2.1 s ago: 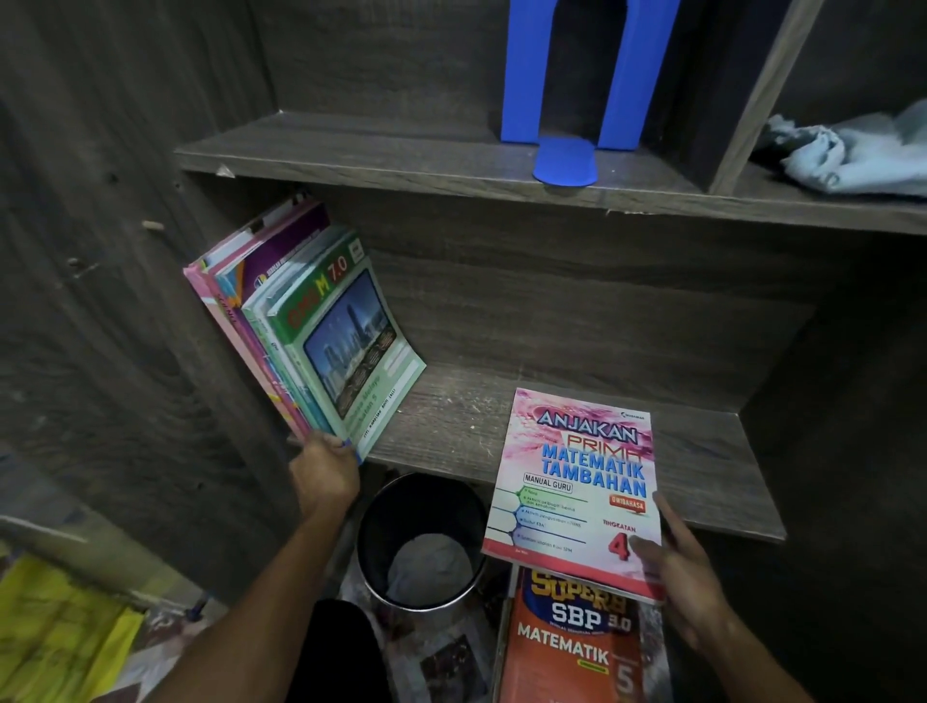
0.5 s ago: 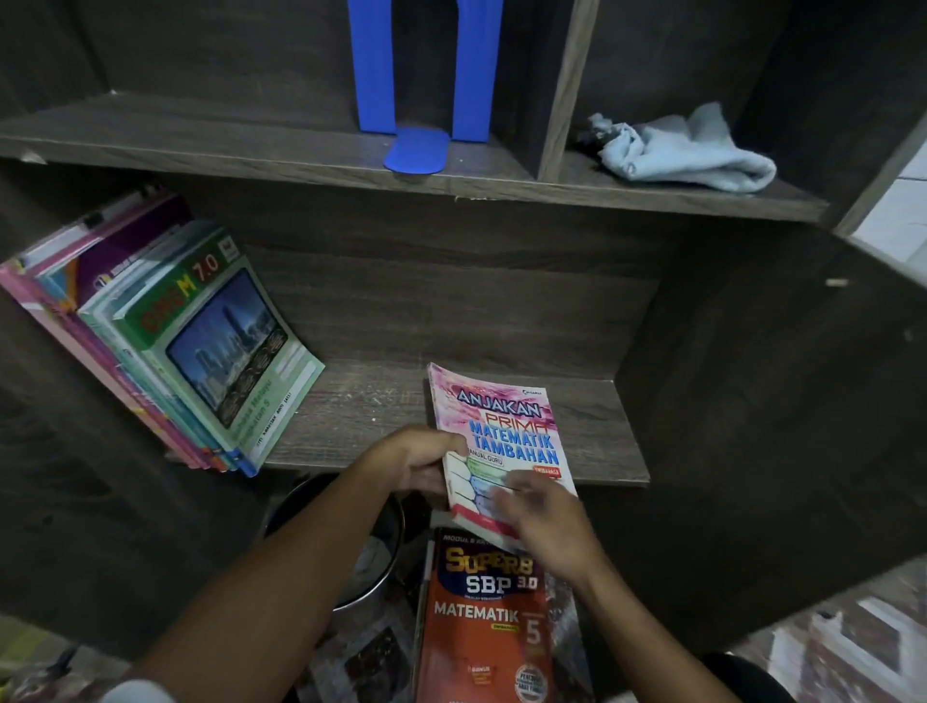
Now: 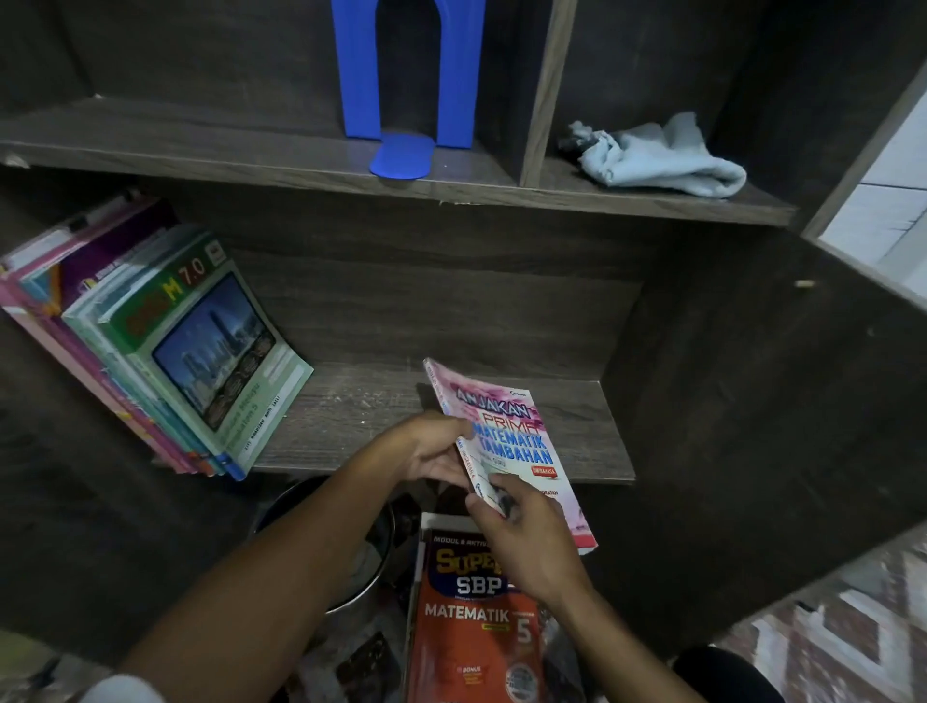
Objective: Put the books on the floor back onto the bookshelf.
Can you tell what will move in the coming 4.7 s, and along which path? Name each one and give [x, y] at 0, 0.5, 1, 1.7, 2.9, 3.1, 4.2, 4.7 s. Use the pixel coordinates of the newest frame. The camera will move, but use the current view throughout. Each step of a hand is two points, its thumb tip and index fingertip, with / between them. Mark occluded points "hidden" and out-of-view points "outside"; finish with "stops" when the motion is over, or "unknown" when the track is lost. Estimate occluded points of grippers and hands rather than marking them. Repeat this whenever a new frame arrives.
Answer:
pink Anjakan Prima Matematik Tambahan book: [510, 454] [391, 370] [235, 315] [207, 342] [169, 376] stops
teal Strategi Pendidikan Islam book: hidden hidden hidden hidden [175, 415] [160, 415] [259, 331] [254, 344]
left hand: [472, 440]/[481, 441] [380, 385]/[394, 381] [222, 387]/[221, 372] [146, 358]/[98, 332] [70, 385]/[89, 371] [56, 408]/[73, 392] [170, 325]/[172, 324] [152, 369]/[145, 306]
right hand: [471, 491]/[473, 479] [353, 492]/[372, 422] [229, 407]/[228, 409] [223, 457]/[243, 402] [145, 495]/[184, 410] [137, 522]/[164, 447] [224, 431]/[233, 368] [206, 455]/[239, 389]

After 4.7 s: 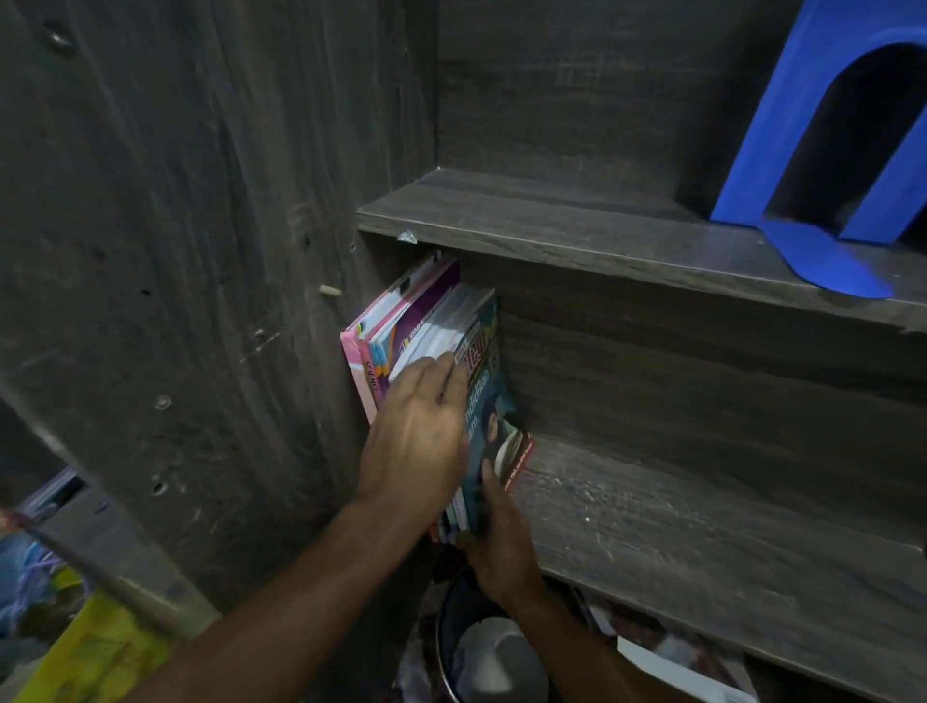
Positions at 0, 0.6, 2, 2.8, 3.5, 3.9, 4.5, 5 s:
teal Strategi Pendidikan Islam book: [490, 406] [478, 403] [478, 409] [542, 500] stops
left hand: [441, 440]/[449, 374] [413, 432]/[404, 379] [443, 476]/[442, 411] outside/[678, 620] outside outside outside outside
right hand: [447, 527]/[481, 459] [443, 522]/[472, 459] [484, 519]/[477, 465] outside/[781, 654] outside outside outside outside

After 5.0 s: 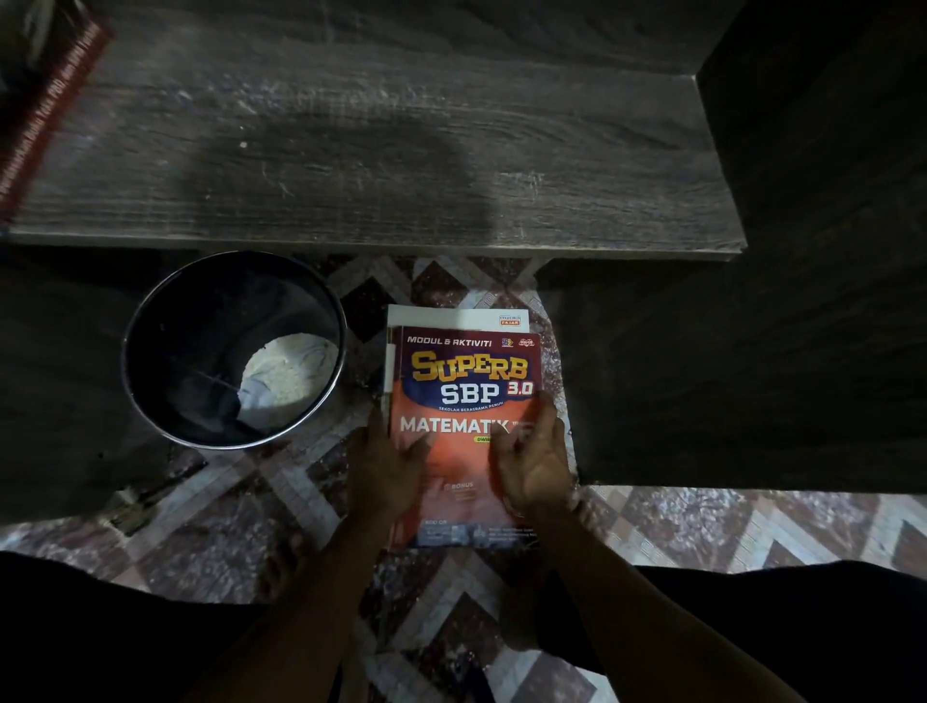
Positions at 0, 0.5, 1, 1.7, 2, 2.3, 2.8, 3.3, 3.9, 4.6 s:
orange Superb SBP Matematik book: [465, 435] [476, 434] [470, 427] [469, 445] [477, 453] [491, 489] [515, 631] [551, 698] [487, 247] [492, 199]
white and green Ekonomi Malaysia book: [458, 317] [469, 315] [460, 312] [455, 325] [463, 330] [471, 346] [488, 395] [504, 331] outside outside
left hand: [432, 434]/[386, 404] [440, 431]/[417, 410] [447, 424]/[436, 407] [428, 424]/[410, 394] [428, 426]/[418, 394] [429, 449]/[423, 414] [420, 535]/[412, 485] [395, 535]/[392, 468] [427, 210]/[391, 151] [457, 162]/[392, 146]
right hand: [493, 423]/[541, 388] [502, 433]/[527, 398] [516, 419]/[534, 392] [514, 430]/[514, 405] [522, 425]/[527, 396] [544, 443]/[544, 406] [602, 530]/[604, 482] [678, 532]/[693, 457] [583, 197]/[586, 161] [572, 171]/[573, 138]

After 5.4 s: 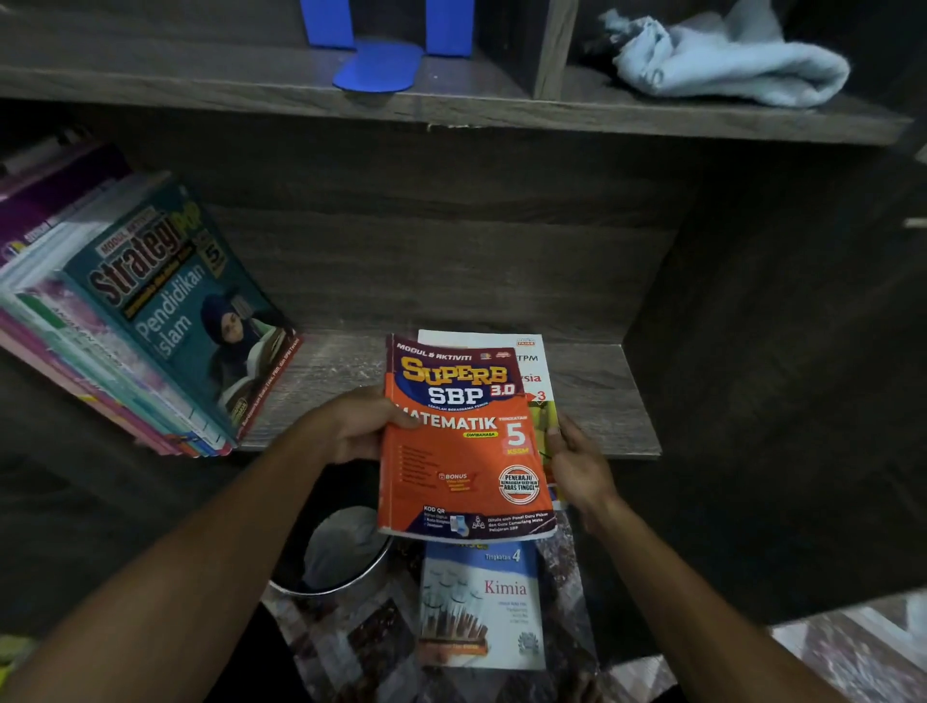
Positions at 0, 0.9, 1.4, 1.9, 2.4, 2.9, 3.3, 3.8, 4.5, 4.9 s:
orange Superb SBP Matematik book: [462, 436] [309, 411] [145, 308] [148, 322] [150, 322] [101, 344] stops
white and green Ekonomi Malaysia book: [530, 394] [498, 422] [485, 421] [484, 422] [483, 422] [481, 420] [476, 419] [462, 430] [304, 346] [213, 293]
blue Fokus Sukses Biologi book: hidden hidden hidden hidden hidden hidden hidden [530, 384] [485, 426] [484, 426]
left hand: [421, 424]/[426, 409] [320, 394]/[330, 352] [197, 340]/[187, 329] [213, 370]/[175, 390] [190, 375]/[179, 400] [451, 443]/[424, 450] [431, 446]/[421, 439] [424, 423]/[434, 427] [290, 408]/[298, 357] [248, 372]/[232, 342]
right hand: [549, 422]/[534, 409] [545, 442]/[551, 407] [548, 445]/[554, 412] [549, 446]/[556, 413] [550, 448]/[555, 413] [545, 452]/[556, 414] [553, 441]/[547, 421] [547, 459]/[550, 424] [540, 469]/[548, 427] [539, 470]/[545, 429]

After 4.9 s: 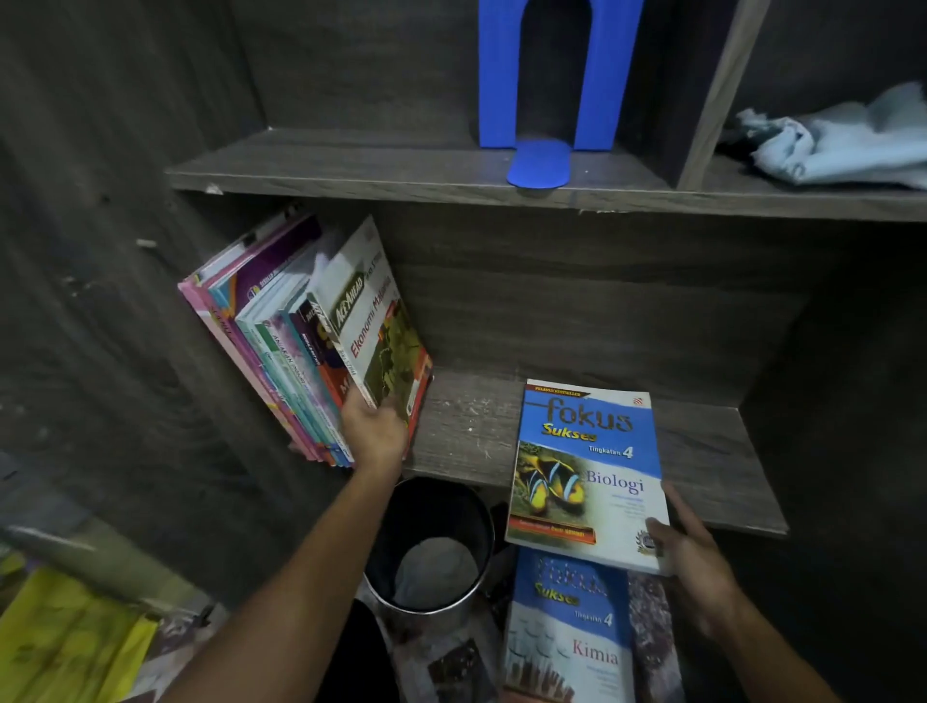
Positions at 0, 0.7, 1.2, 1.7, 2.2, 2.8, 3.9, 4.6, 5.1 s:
white and green Ekonomi Malaysia book: [372, 330] [373, 358] [372, 347] stops
blue Fokus Sukses Biologi book: [588, 474] [588, 473] [586, 473] [587, 474] [587, 471] [586, 470] [590, 471] [535, 389] [458, 374]
blue Fokus Sukses Fizik book: hidden hidden hidden hidden hidden hidden [549, 532] [609, 475] [609, 475]
left hand: [391, 397]/[381, 372] [370, 406]/[358, 431] [378, 413]/[364, 425] [372, 414]/[353, 439] [560, 503]/[539, 496] [555, 515]/[532, 496] [550, 447]/[560, 455] [529, 419]/[537, 403] [443, 360]/[449, 355]
right hand: [645, 527]/[653, 486] [646, 530]/[657, 486] [647, 531]/[651, 484] [646, 529]/[652, 483] [644, 529]/[648, 484] [665, 513]/[656, 487] [642, 544]/[642, 499] [505, 476]/[530, 447] [462, 501]/[448, 409]

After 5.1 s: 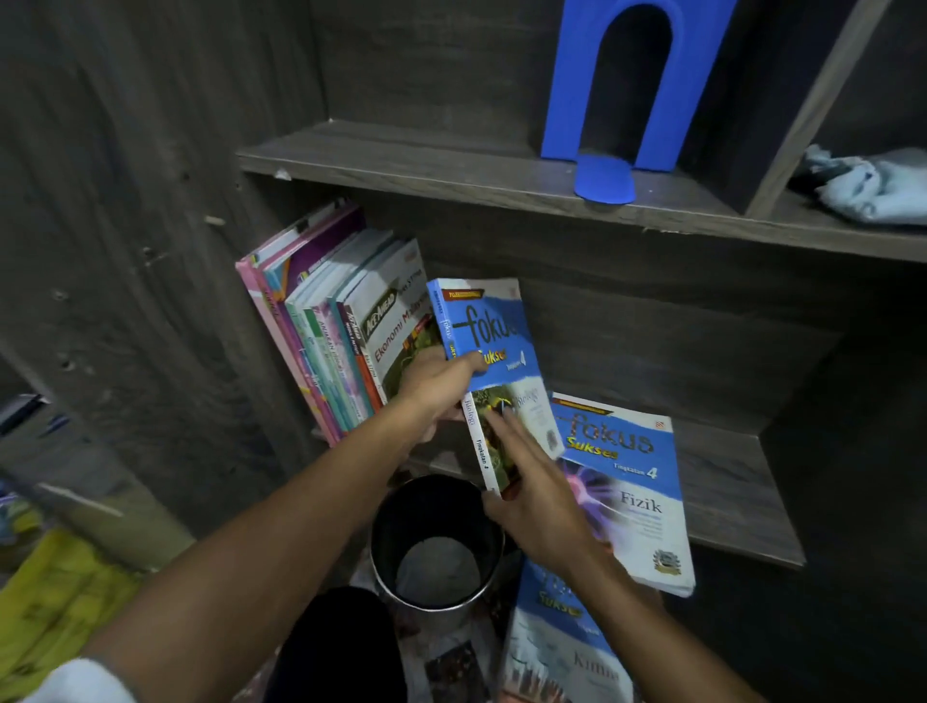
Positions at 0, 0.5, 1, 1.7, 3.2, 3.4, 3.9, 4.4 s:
blue Fokus Sukses Biologi book: [495, 377] [398, 327] [407, 342] [407, 340] [409, 348] stops
blue Fokus Sukses Fizik book: [620, 490] [620, 490] [620, 490] [620, 490] [599, 482] stops
left hand: [483, 361]/[489, 357] [388, 350]/[374, 364] [364, 326]/[345, 275] [361, 324]/[346, 287] [568, 520]/[567, 498] [567, 536]/[565, 503] [572, 526]/[563, 494] [584, 502]/[566, 497]
right hand: [491, 502]/[484, 410] [405, 448]/[413, 374] [409, 433]/[416, 372] [397, 432]/[412, 372] [649, 540]/[650, 509] [671, 557]/[674, 525] [651, 538]/[675, 513] [667, 532]/[672, 503]

